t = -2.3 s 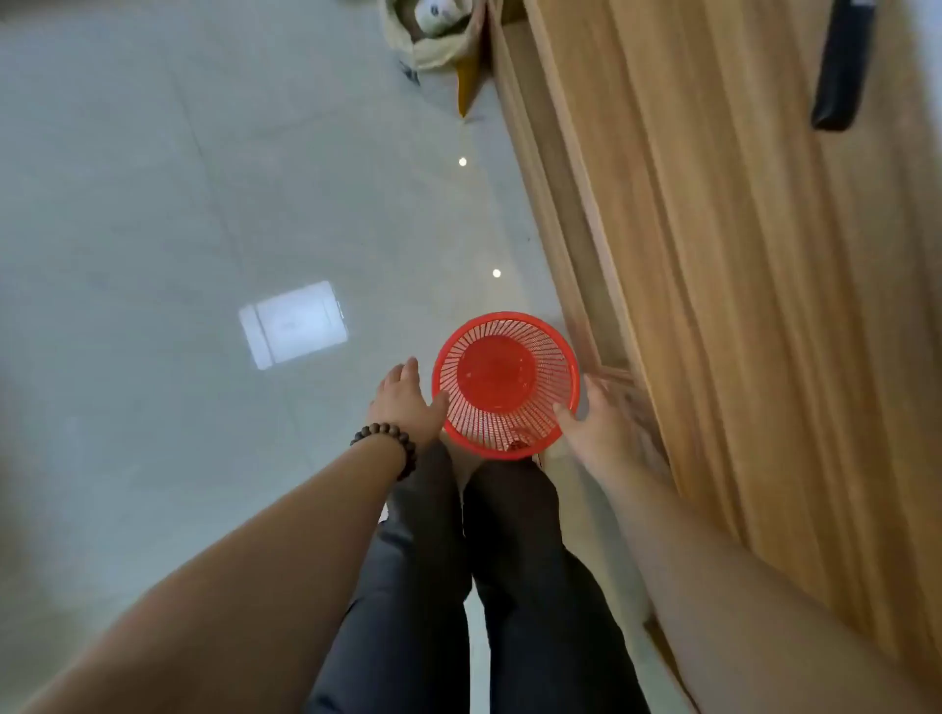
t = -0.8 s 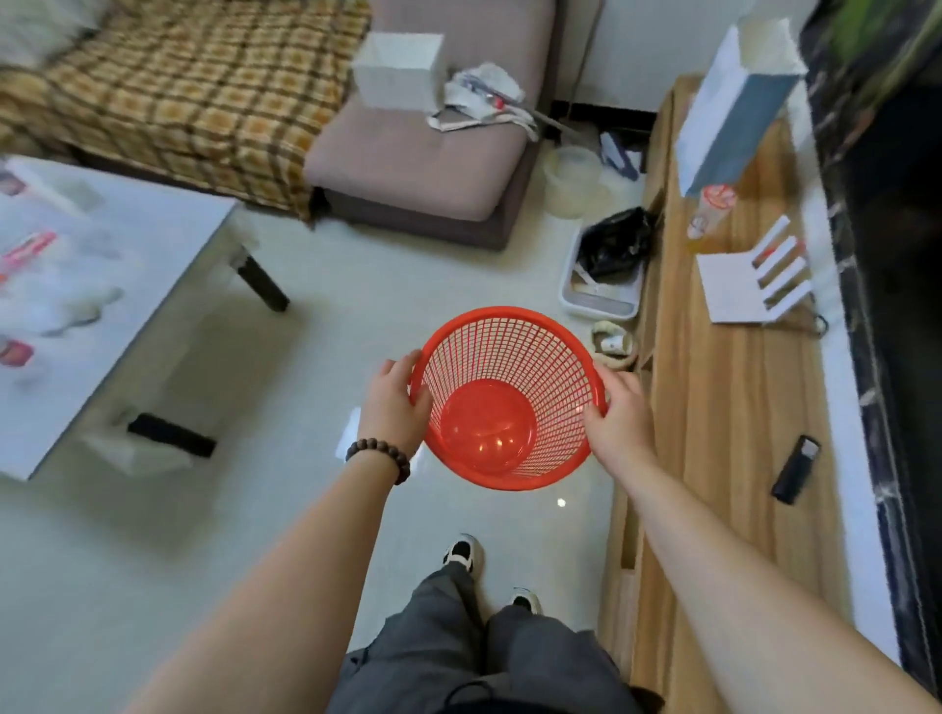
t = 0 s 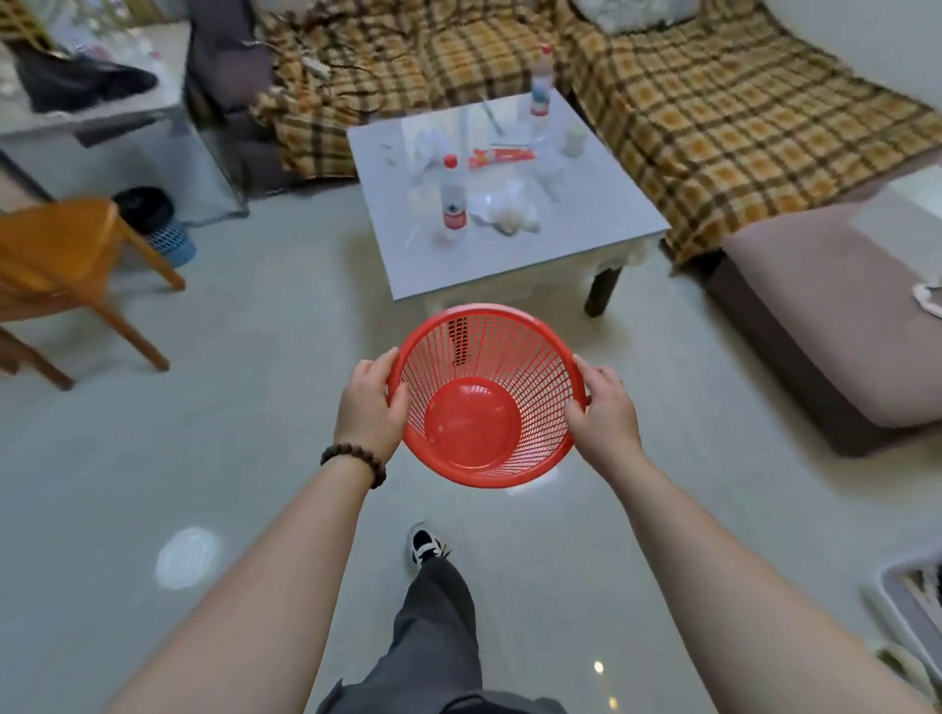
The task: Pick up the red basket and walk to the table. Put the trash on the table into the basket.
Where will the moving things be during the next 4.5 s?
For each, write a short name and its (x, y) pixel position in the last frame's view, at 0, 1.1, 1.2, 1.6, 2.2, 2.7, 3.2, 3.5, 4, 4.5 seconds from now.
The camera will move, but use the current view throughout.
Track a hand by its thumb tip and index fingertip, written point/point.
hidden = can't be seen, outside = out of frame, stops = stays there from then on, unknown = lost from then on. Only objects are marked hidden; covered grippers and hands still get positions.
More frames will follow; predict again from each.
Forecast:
red plastic basket: (486, 395) (377, 157) (374, 153) (359, 181) (326, 229) (328, 219) (359, 149) (353, 149) (356, 154) (350, 157)
small clear plastic scrap: hidden hidden hidden hidden (406, 243) (400, 219) (354, 163) (361, 162) (366, 166) (355, 169)
plastic bottle with red label: (453, 197) (453, 197) (453, 197) (453, 197) (453, 197) (453, 197) (453, 197) (453, 197) (454, 205) (402, 147)
left hand: (399, 383)/(398, 350) (321, 154)/(312, 143) (320, 150)/(309, 137) (315, 185)/(296, 160) (286, 233)/(266, 208) (285, 224)/(269, 197) (313, 153)/(301, 127) (307, 151)/(295, 127) stops
right hand: (572, 398)/(568, 355) (426, 153)/(421, 135) (423, 149)/(419, 133) (403, 174)/(393, 160) (417, 238)/(406, 236) (404, 215)/(398, 218) (358, 159)/(356, 162) (403, 137)/(409, 122) (461, 175)/(451, 173) (426, 110)/(415, 102)

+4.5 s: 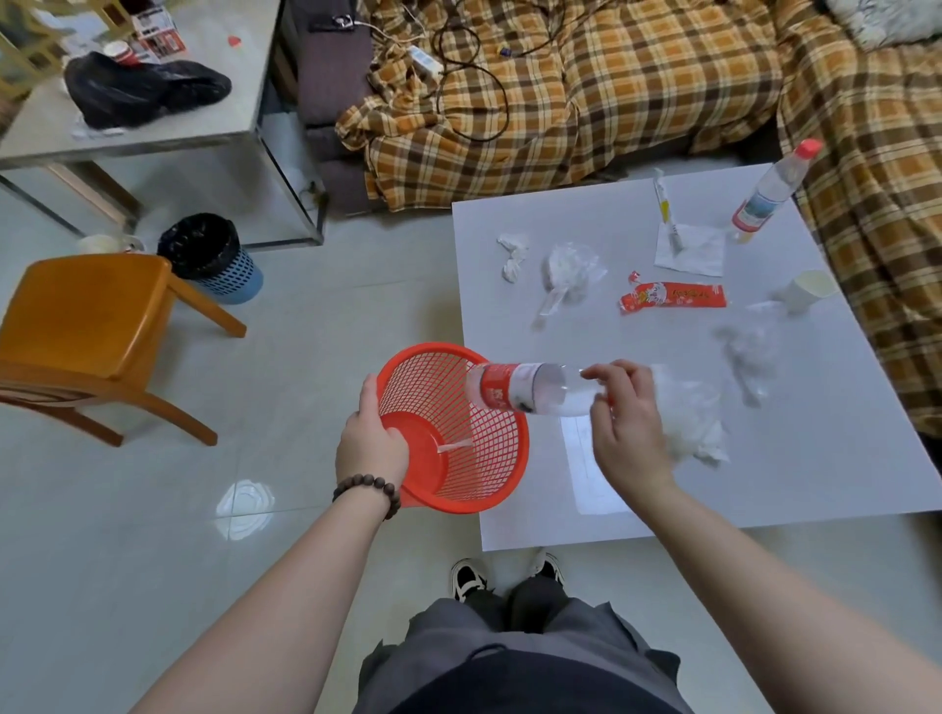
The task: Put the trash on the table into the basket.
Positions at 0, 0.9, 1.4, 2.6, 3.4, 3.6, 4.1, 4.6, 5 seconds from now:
red plastic basket: (449, 427) (511, 397) (575, 395) (636, 399) (560, 422) (562, 424) (582, 433) (661, 422) (628, 422)
plastic bottle with red label: (536, 389) (540, 412) (610, 386) (671, 360) (587, 403) (588, 403) (606, 415) (705, 391) (662, 407)
crumpled clear plastic bag: (690, 415) (690, 415) (675, 407) (582, 404) (550, 449) (553, 448) (560, 460) (621, 457) (613, 471)
flat white tissue: (661, 378) (661, 378) (661, 378) (661, 378) (639, 388) (633, 393) (642, 374) (595, 409) (614, 422)
left hand: (379, 431)/(368, 372) (442, 409)/(425, 350) (530, 423)/(501, 372) (571, 432)/(538, 376) (517, 448)/(485, 404) (522, 450)/(490, 404) (532, 450)/(503, 405) (589, 437)/(563, 383) (572, 441)/(540, 389)
right hand: (603, 397)/(584, 374) (615, 416)/(626, 381) (678, 427)/(679, 377) (624, 414)/(595, 394) (641, 411)/(631, 376) (653, 413)/(629, 392) (661, 385)/(657, 384) (632, 418)/(609, 397) (681, 400)/(671, 375)

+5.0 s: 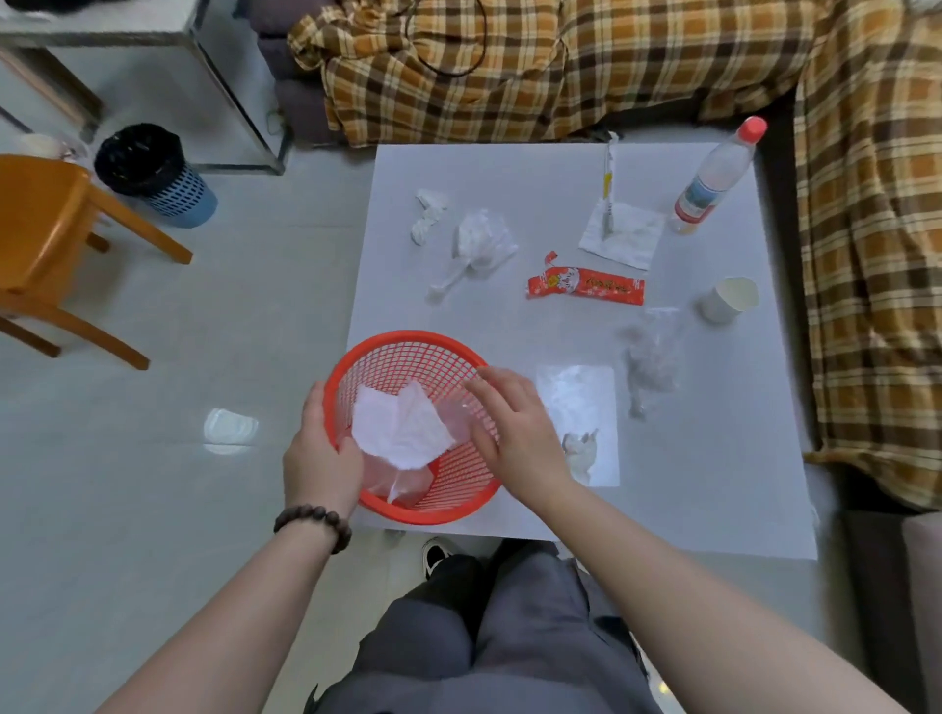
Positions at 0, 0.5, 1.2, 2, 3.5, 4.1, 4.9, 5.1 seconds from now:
red plastic basket: (418, 427) (416, 408) (431, 421) (422, 434) (576, 434) (692, 416) (687, 397) (712, 391)
plastic bottle with red label: (458, 417) (459, 393) (461, 407) (463, 428) (610, 406) (767, 387) (778, 393) (757, 398)
crumpled clear plastic bag: (395, 477) (403, 451) (404, 471) (396, 493) (584, 484) (685, 483) (672, 456) (699, 449)
flat white tissue: (400, 425) (421, 404) (402, 416) (391, 451) (592, 434) (674, 432) (672, 405) (704, 400)
crumpled white tissue: (580, 455) (570, 454) (433, 362) (401, 401) (574, 391) (609, 384) (670, 373) (713, 369)
thin clear plastic bag: (653, 355) (653, 355) (653, 355) (653, 355) (662, 355) (639, 380) (643, 380) (672, 376)
left hand: (337, 441)/(318, 377) (347, 421)/(331, 363) (345, 423)/(333, 357) (336, 439)/(330, 374) (513, 469)/(504, 438) (600, 435)/(598, 397) (599, 403)/(592, 375) (626, 394)/(616, 370)
right hand: (475, 413)/(472, 382) (568, 463)/(565, 441) (434, 370)/(436, 344) (508, 431)/(519, 388) (682, 351)/(658, 326) (635, 422)/(621, 359) (696, 414)/(677, 372) (788, 410)/(799, 342)

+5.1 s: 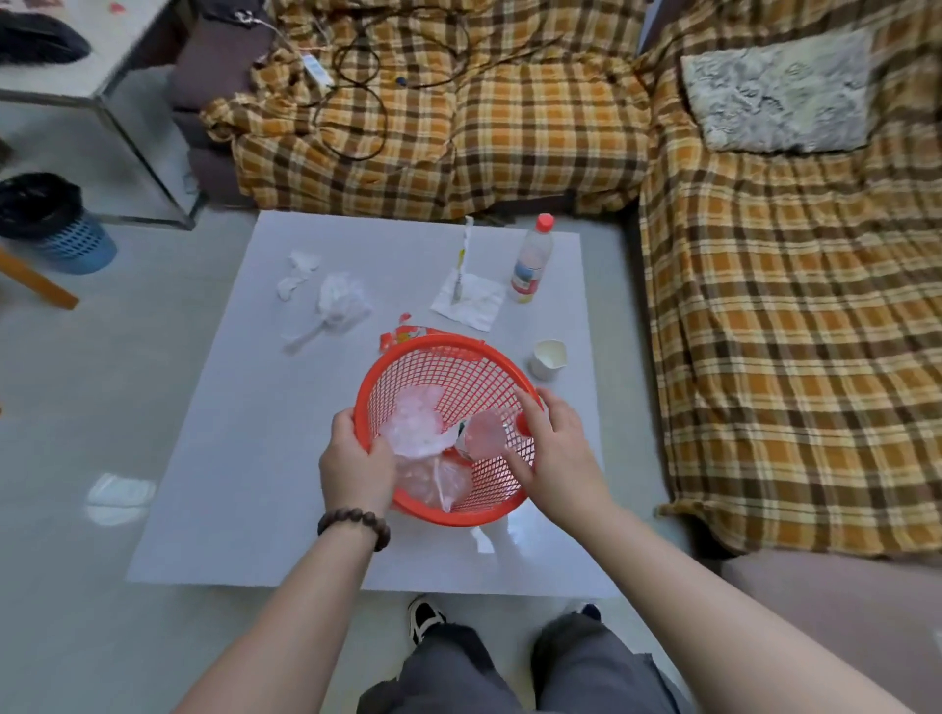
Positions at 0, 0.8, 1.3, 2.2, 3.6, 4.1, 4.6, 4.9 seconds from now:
red plastic basket: (449, 428) (711, 439) (632, 408) (511, 411) (532, 316) (519, 308) (517, 333) (515, 336)
plastic bottle with red label: (484, 434) (749, 435) (666, 391) (522, 380) (541, 278) (534, 261) (529, 315) (527, 319)
crumpled clear plastic bag: (434, 480) (721, 492) (659, 454) (548, 429) (557, 345) (553, 334) (553, 356) (552, 360)
flat white tissue: (418, 433) (695, 453) (628, 427) (513, 424) (516, 353) (523, 337) (525, 359) (525, 365)
crumpled white tissue: (418, 405) (690, 421) (617, 397) (491, 414) hidden hidden hidden hidden
thin clear plastic bag: (417, 415) (670, 434) (603, 412) (502, 414) (502, 348) (502, 340) (506, 361) (503, 368)
white paper cup: (548, 359) (548, 359) (548, 359) (548, 359) hidden (456, 388) (461, 414) (458, 418)
plastic bottle with blue-green label: (531, 259) (531, 259) (531, 259) (531, 259) (531, 259) (531, 259) (530, 267) (500, 227)
left hand: (374, 430)/(371, 410) (655, 458)/(656, 441) (591, 448)/(581, 430) (515, 457)/(491, 456) (519, 365)/(498, 359) (506, 353)/(490, 353) (505, 364)/(495, 379) (502, 369)/(495, 385)
right hand: (508, 445)/(519, 389) (772, 445)/(765, 393) (687, 391)/(669, 340) (579, 362)/(532, 323) (501, 360)/(470, 356) (510, 310)/(475, 291) (539, 242)/(521, 238) (531, 186)/(520, 188)

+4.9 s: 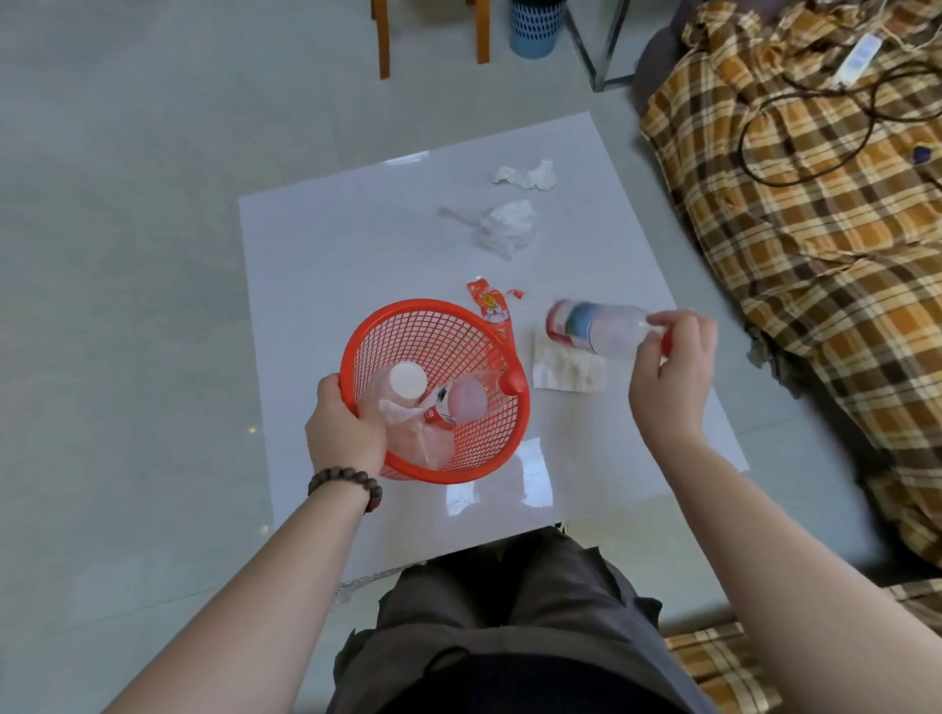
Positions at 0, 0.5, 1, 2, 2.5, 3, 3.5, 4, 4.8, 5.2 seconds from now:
red plastic basket: (434, 390) (441, 377) (418, 367) (425, 371) (408, 381) (428, 412) (408, 401) (429, 399) (365, 390) (372, 370)
plastic bottle with red label: (467, 399) (470, 384) (467, 388) (460, 397) (447, 400) (471, 416) (450, 411) (430, 409) (396, 406) (418, 378)
crumpled clear plastic bag: (418, 443) (425, 430) (415, 431) (411, 430) (402, 434) (437, 447) (407, 446) (416, 452) (362, 444) (384, 416)
flat white tissue: (396, 411) (402, 397) (404, 397) (408, 398) (380, 416) (421, 433) (396, 426) hidden hidden hidden
thin clear plastic bag: (381, 386) (379, 373) (378, 360) (362, 364) (362, 377) (398, 401) (369, 394) (367, 395) (310, 387) (336, 367)
white paper cup: (406, 383) (412, 375) (402, 379) (381, 387) (363, 406) (385, 447) (364, 435) (392, 419) (339, 413) (333, 408)
plastic bottle with blue-green label: (606, 330) (456, 335) (433, 381) (445, 348) (432, 356) (453, 384) (433, 375) (426, 374) (396, 359) (403, 342)
long white and yellow wrapper: (623, 326) (623, 326) (623, 326) (623, 326) (623, 326) (622, 329) (594, 340) (436, 360) (349, 381) (372, 357)
left hand: (369, 381)/(357, 381) (363, 382)/(360, 364) (342, 375)/(337, 359) (343, 372)/(342, 351) (334, 398)/(328, 380) (374, 428)/(354, 414) (343, 423)/(335, 404) (353, 404)/(348, 391) (293, 403)/(287, 393) (311, 395)/(297, 379)
right hand: (659, 336)/(648, 323) (517, 317)/(502, 315) (497, 353)/(478, 344) (495, 326)/(486, 290) (569, 362)/(575, 329) (621, 354)/(603, 333) (592, 340)/(583, 338) (444, 382)/(434, 378) (419, 383)/(394, 367) (549, 378)/(544, 345)

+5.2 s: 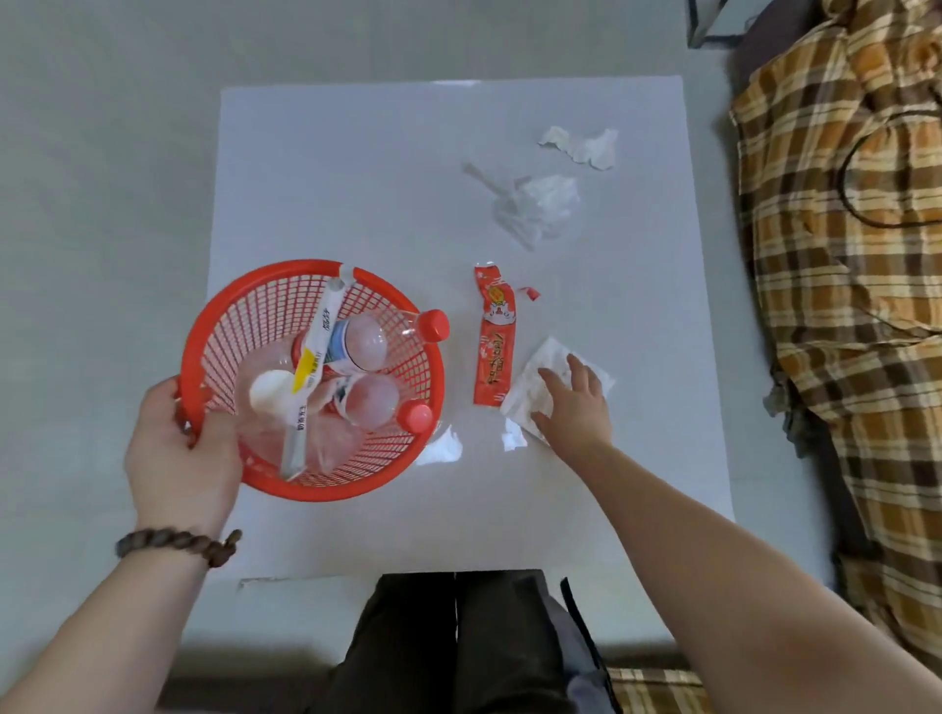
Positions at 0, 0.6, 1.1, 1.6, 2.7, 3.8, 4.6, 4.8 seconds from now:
red plastic basket: (312, 380) (369, 381) (420, 394) (369, 404) (321, 404) (286, 545) (672, 603) (879, 681)
plastic bottle with red label: (371, 400) (421, 397) hidden hidden (375, 411) hidden (709, 671) outside
crumpled clear plastic bag: (313, 445) (378, 439) (408, 467) (374, 474) (325, 467) hidden (628, 692) outside
thin clear plastic bag: (262, 369) (325, 367) hidden hidden hidden hidden hidden hidden
white paper cup: (272, 393) (334, 393) hidden hidden hidden hidden hidden hidden
plastic bottle with blue-green label: (367, 342) (417, 342) (494, 344) (446, 340) (367, 355) (360, 497) (753, 602) outside
long white and yellow wrapper: (311, 368) (380, 362) (395, 446) (348, 471) (321, 448) hidden (739, 586) outside
flat white tissue: (553, 387) (554, 389) (387, 370) (322, 402) (283, 401) (134, 557) (588, 581) (809, 656)
red snack wrapper: (495, 334) (495, 334) (495, 334) (495, 334) (481, 352) (246, 543) (668, 671) outside
left hand: (215, 407)/(203, 377) (283, 407)/(273, 378) (321, 408)/(313, 383) (267, 443)/(258, 411) (236, 453)/(220, 430) (146, 532)/(148, 529) (557, 571)/(550, 533) (779, 633)/(765, 603)
right hand: (540, 411)/(545, 369) (570, 391)/(568, 394) (421, 368)/(393, 343) (387, 383)/(349, 342) (498, 334)/(495, 335) (232, 497)/(242, 411) (792, 685)/(822, 629) outside

